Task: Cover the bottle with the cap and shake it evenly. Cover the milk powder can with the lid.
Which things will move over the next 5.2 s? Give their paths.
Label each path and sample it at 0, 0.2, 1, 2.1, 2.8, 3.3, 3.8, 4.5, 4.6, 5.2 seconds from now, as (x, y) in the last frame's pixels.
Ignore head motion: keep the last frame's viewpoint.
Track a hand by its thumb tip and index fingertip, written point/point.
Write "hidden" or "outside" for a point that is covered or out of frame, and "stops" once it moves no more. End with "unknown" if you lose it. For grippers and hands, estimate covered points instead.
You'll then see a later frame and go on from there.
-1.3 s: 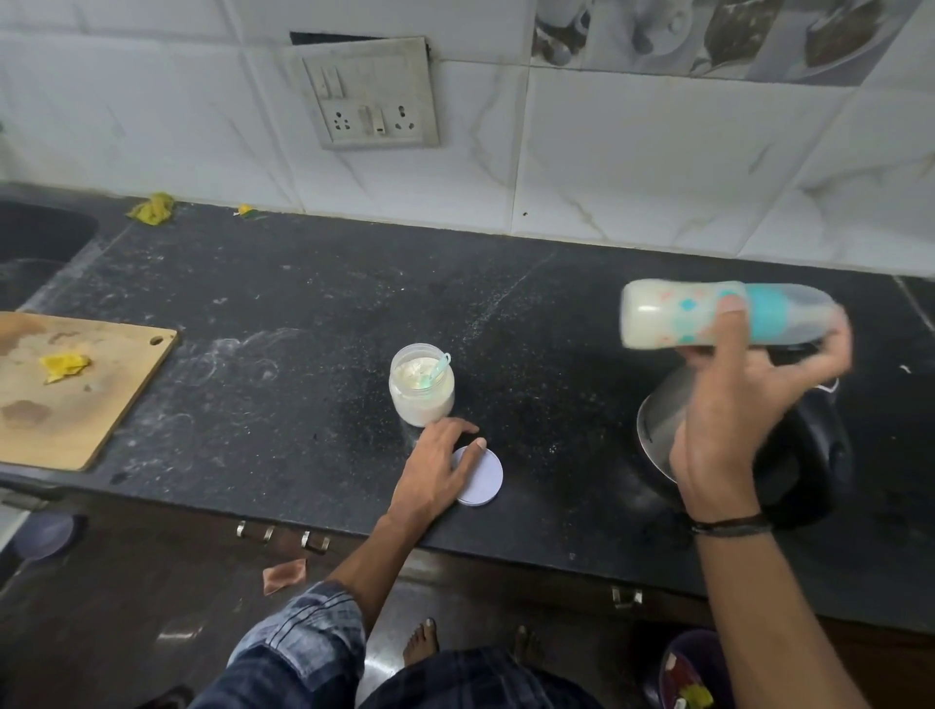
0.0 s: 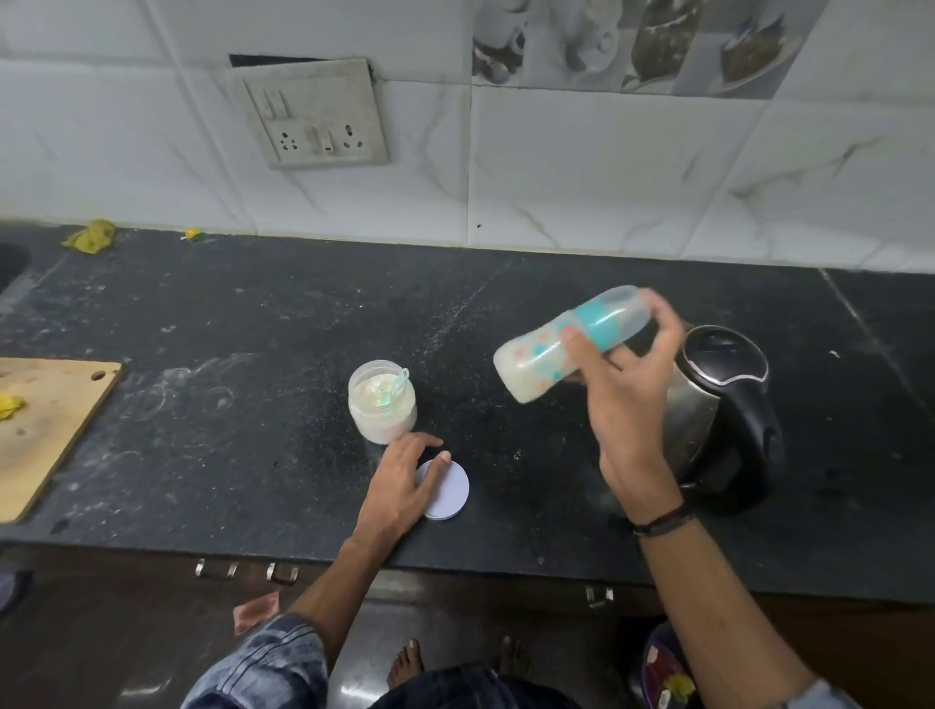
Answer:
baby bottle with teal collar and clear cap: (573, 344) (658, 321) (545, 369) (508, 403) stops
round lavender jar lid: (441, 490) (441, 490) (441, 490) (441, 490) (448, 480) (432, 443) (395, 370) (373, 379) stops
left hand: (442, 453)/(441, 447) (444, 453)/(444, 446) (444, 453)/(442, 447) (450, 456)/(443, 446) (463, 507)/(451, 437) (454, 481)/(438, 395) (384, 429)/(344, 363) (386, 424)/(366, 370) stops
right hand: (577, 325)/(651, 297) (644, 310)/(720, 306) (531, 371)/(590, 318) (489, 432)/(542, 372) (476, 473)/(486, 456) (454, 421)/(435, 414) (374, 388)/(403, 334) (363, 408)/(375, 342) (355, 407)/(378, 344) (367, 408)/(396, 353)

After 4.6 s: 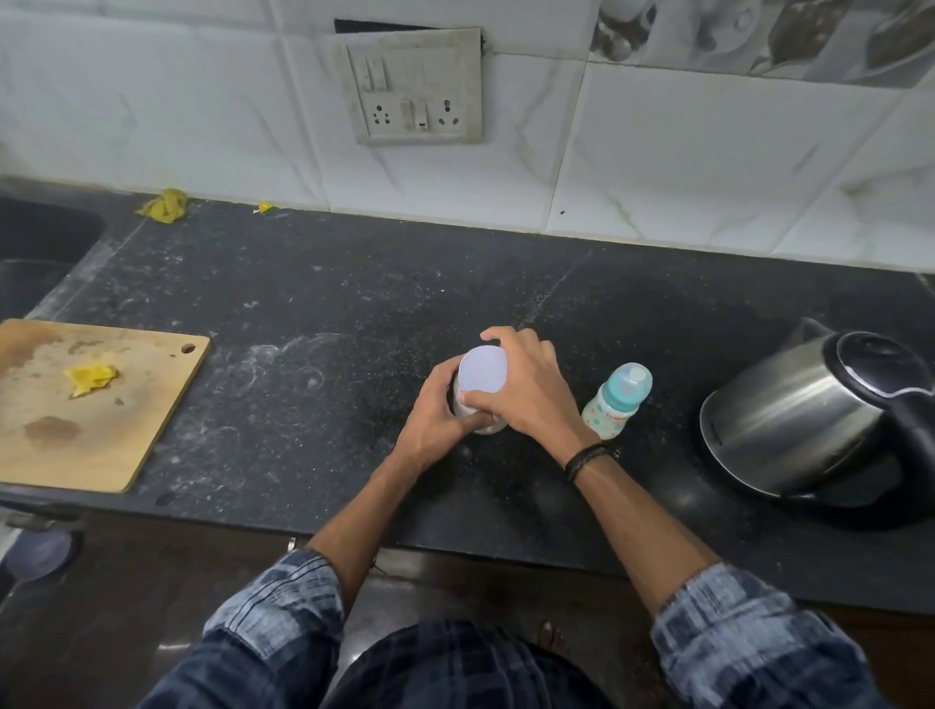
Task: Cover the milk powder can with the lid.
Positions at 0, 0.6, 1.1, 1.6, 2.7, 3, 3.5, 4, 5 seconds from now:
right hand: (464, 397)/(487, 334) (479, 399)/(507, 344) (486, 391)/(510, 342) (476, 389)/(506, 333) (476, 398)/(488, 334) (474, 395)/(486, 333) (467, 386)/(503, 327) (466, 389)/(496, 326) (461, 391)/(497, 346)

